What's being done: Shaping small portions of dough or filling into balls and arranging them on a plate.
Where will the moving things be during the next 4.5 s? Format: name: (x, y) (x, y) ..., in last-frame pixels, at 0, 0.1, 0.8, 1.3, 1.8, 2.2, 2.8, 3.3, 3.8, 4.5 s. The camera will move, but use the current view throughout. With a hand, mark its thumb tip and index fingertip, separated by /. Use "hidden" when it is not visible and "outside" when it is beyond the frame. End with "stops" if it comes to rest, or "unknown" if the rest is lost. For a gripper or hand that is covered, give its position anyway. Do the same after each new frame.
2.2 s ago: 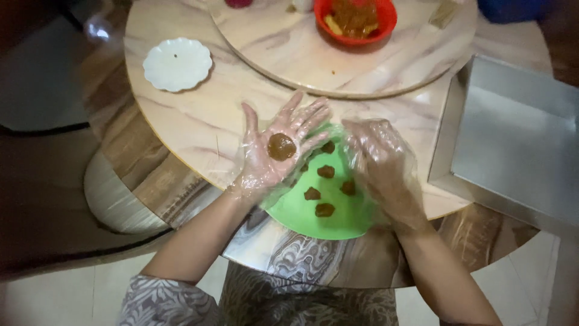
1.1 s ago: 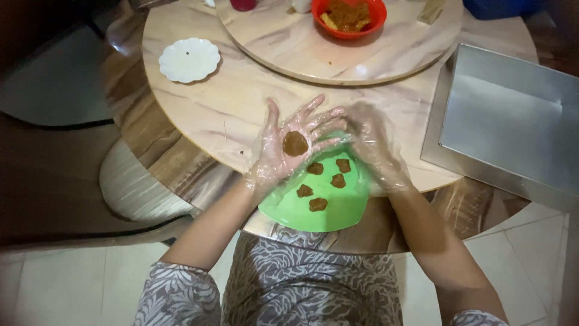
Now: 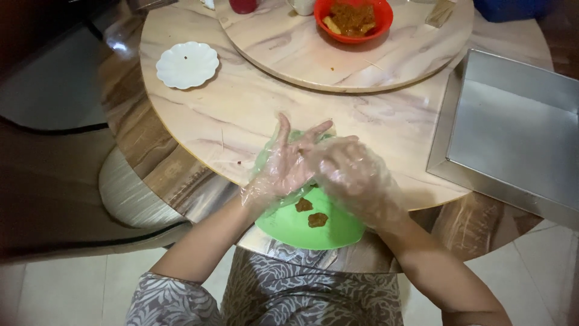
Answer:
brown dough portion: hidden hidden hidden (279, 160) (296, 170) (311, 155) (293, 154) (278, 153) (287, 166) (303, 153)
left hand: (275, 116)/(331, 122) (277, 114)/(336, 121) (254, 118)/(310, 105) (246, 112)/(306, 99) (266, 116)/(314, 117) (267, 116)/(317, 111) (250, 116)/(310, 104) (250, 113)/(307, 101) (264, 114)/(319, 109) (266, 125)/(319, 123)
right hand: (315, 151)/(317, 155) (312, 157)/(299, 158) (265, 210)/(267, 169) (285, 192)/(277, 163) (293, 170)/(292, 145) (299, 162)/(304, 150) (278, 201)/(276, 165) (277, 206)/(273, 172) (289, 176)/(287, 152) (312, 164)/(308, 156)

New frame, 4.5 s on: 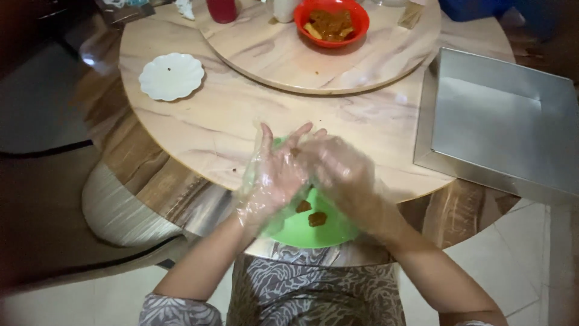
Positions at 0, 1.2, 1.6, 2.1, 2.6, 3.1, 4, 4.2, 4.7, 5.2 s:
brown dough portion: (297, 153) (283, 161) (295, 163) (276, 160) (269, 169) (272, 170) (279, 171) (282, 171) (294, 171) hidden
left hand: (257, 129)/(307, 124) (252, 115)/(304, 112) (260, 117)/(309, 113) (238, 119)/(294, 104) (241, 120)/(297, 108) (260, 120)/(315, 114) (264, 119)/(310, 120) (267, 116)/(315, 119) (293, 131)/(326, 121) (293, 156)/(321, 130)
right hand: (306, 163)/(301, 156) (280, 174)/(282, 143) (298, 161)/(299, 158) (277, 190)/(274, 161) (279, 201)/(273, 167) (283, 177)/(270, 165) (297, 163)/(284, 146) (287, 167)/(277, 143) (290, 166)/(283, 155) (322, 165)/(302, 148)

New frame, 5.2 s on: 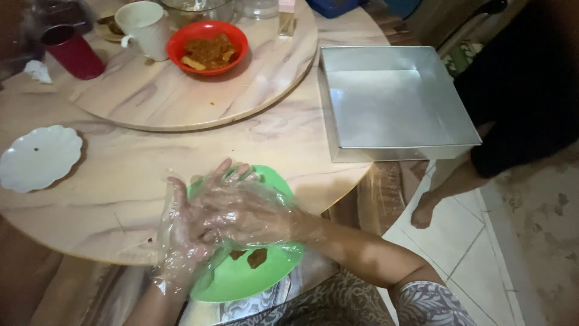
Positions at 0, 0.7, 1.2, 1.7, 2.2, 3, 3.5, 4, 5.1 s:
brown dough portion: hidden hidden hidden (191, 224) (200, 221) (214, 224) (217, 224) (217, 176) (230, 178)
left hand: (197, 218)/(221, 179) (208, 180)/(206, 178) (163, 183)/(218, 160) (159, 188)/(216, 161) (135, 193)/(194, 156) (151, 190)/(208, 163) (175, 201)/(207, 161) (210, 187)/(211, 164) (228, 197)/(210, 167)
right hand: (235, 214)/(206, 205) (186, 206)/(171, 200) (200, 204)/(202, 183) (193, 241)/(184, 229) (239, 231)/(220, 211) (228, 227)/(205, 210) (207, 240)/(207, 236) (218, 175)/(223, 174) (217, 191)/(220, 180)

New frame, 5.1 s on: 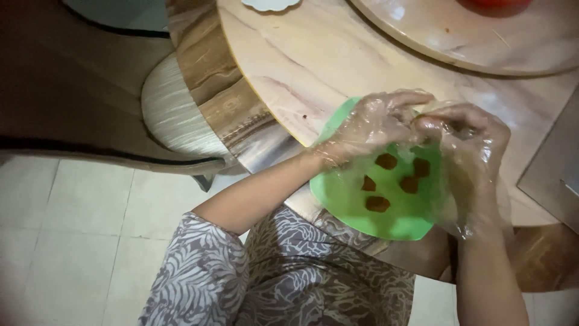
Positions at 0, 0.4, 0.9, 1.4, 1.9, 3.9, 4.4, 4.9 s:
brown dough portion: (429, 120) (438, 110) (446, 130) outside outside outside stops
brown dough portion: hidden hidden hidden (394, 132) (394, 132) hidden (403, 116) (382, 118)
left hand: (423, 137)/(431, 96) (427, 130)/(433, 82) (436, 153)/(453, 85) (388, 94)/(399, 49) (378, 90)/(392, 36) (445, 17)/outside (401, 43)/(430, 51) (387, 45)/(422, 77)
right hand: (416, 124)/(429, 116) (433, 121)/(436, 104) (431, 142)/(442, 115) outside outside (389, 114)/(374, 91) (410, 119)/(406, 105) (404, 121)/(396, 96)

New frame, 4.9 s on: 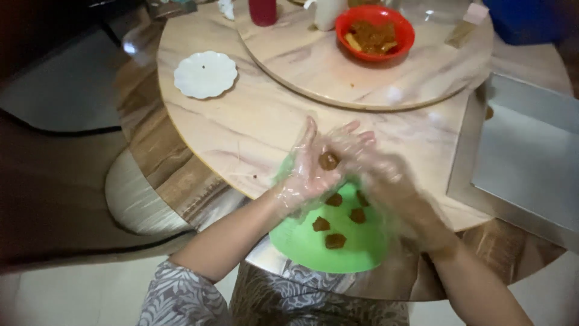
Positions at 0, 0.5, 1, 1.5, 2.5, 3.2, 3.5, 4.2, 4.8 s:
brown dough portion: (328, 160) (337, 168) (330, 174) (329, 178) (340, 169) (338, 173) (352, 153) (338, 156) (327, 160)
left hand: (308, 109)/(346, 124) (303, 117)/(356, 127) (308, 120)/(358, 128) (309, 124)/(356, 129) (318, 128)/(362, 135) (304, 120)/(355, 126) (310, 126)/(358, 132) (285, 114)/(346, 109) (281, 117)/(348, 106)
right hand: (336, 166)/(324, 148) (325, 177)/(329, 160) (331, 174)/(333, 162) (332, 175)/(328, 171) (336, 167)/(333, 162) (328, 176)/(327, 159) (340, 159)/(341, 149) (330, 190)/(311, 158) (354, 176)/(341, 148)

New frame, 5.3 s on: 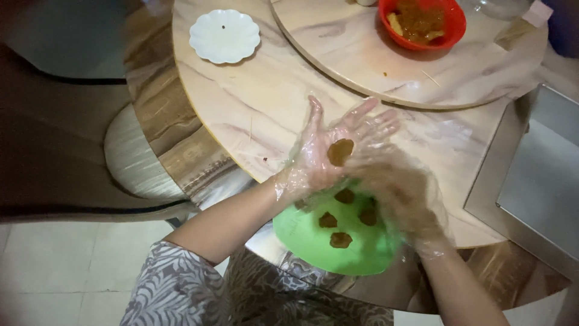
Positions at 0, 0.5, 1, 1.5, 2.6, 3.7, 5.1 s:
left hand: (306, 97)/(376, 98) (305, 103)/(370, 101) (306, 97)/(370, 97) (319, 96)/(385, 102) (301, 100)/(374, 101) (305, 96)/(372, 105) (302, 92)/(371, 94)
right hand: (355, 192)/(341, 177) (334, 170)/(348, 142) (336, 163)/(352, 143) (334, 201)/(339, 154) (346, 188)/(340, 148) (330, 188)/(324, 152) (349, 174)/(336, 162)

